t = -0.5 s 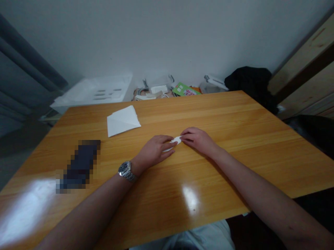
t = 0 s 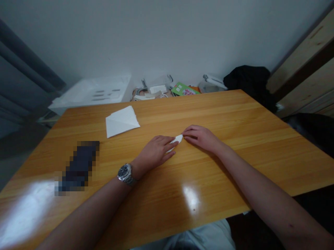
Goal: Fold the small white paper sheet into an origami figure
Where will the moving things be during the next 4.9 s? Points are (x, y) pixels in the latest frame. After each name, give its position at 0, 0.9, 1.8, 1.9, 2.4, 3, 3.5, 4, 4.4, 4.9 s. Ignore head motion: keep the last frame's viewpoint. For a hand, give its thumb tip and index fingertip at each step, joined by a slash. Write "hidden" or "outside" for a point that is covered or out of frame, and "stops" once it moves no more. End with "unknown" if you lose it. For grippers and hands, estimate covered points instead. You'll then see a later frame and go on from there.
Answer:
right hand: (186, 137)/(181, 137) (184, 140)/(182, 141) (182, 146)/(177, 138) (181, 149)/(175, 135) (181, 151)/(176, 135) (183, 145)/(182, 130) (180, 148)/(176, 132) (178, 152)/(174, 136) stops

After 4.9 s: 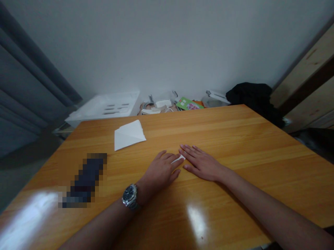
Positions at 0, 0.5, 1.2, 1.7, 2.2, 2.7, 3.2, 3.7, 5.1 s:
left hand: (180, 170)/(184, 161) (181, 168)/(182, 162) (181, 166)/(181, 163) (180, 165)/(181, 162) (177, 159)/(177, 158) (175, 161)/(181, 159) (177, 161)/(180, 158) (177, 162)/(180, 157) (180, 164)/(182, 161)
right hand: (185, 168)/(179, 151) (186, 164)/(179, 151) (186, 164)/(183, 162) (186, 164)/(184, 162) (186, 158)/(182, 157) (185, 152)/(181, 154) (185, 152)/(180, 150) (185, 159)/(180, 157) (183, 162)/(181, 162)

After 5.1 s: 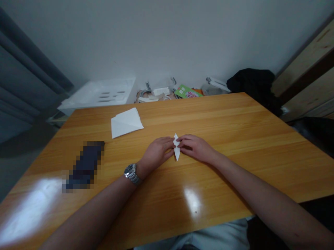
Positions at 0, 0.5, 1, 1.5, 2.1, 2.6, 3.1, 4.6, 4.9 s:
small folded white paper: (177, 147) (177, 141) stops
left hand: (176, 150)/(179, 148) (176, 148)/(178, 146) (175, 145)/(174, 144) (175, 145)/(174, 143) (176, 146)/(176, 143) (173, 146)/(176, 143) (172, 146)/(176, 142) (177, 154)/(179, 142) (177, 155)/(179, 143)
right hand: (180, 149)/(178, 149) (180, 148)/(180, 149) (180, 145)/(179, 145) (180, 144)/(180, 141) (180, 145)/(175, 144) (183, 143)/(178, 139) (183, 145)/(178, 142) (182, 149)/(177, 135) (181, 150)/(176, 135)

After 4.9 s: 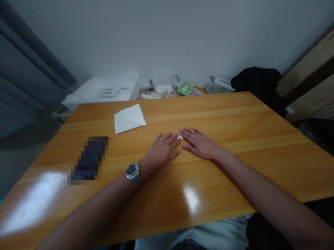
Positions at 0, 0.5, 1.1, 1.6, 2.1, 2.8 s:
right hand: (183, 147)/(179, 133) (183, 146)/(178, 133) (183, 146)/(179, 131) (184, 142)/(182, 129) (187, 139)/(185, 128) (185, 146)/(179, 144)

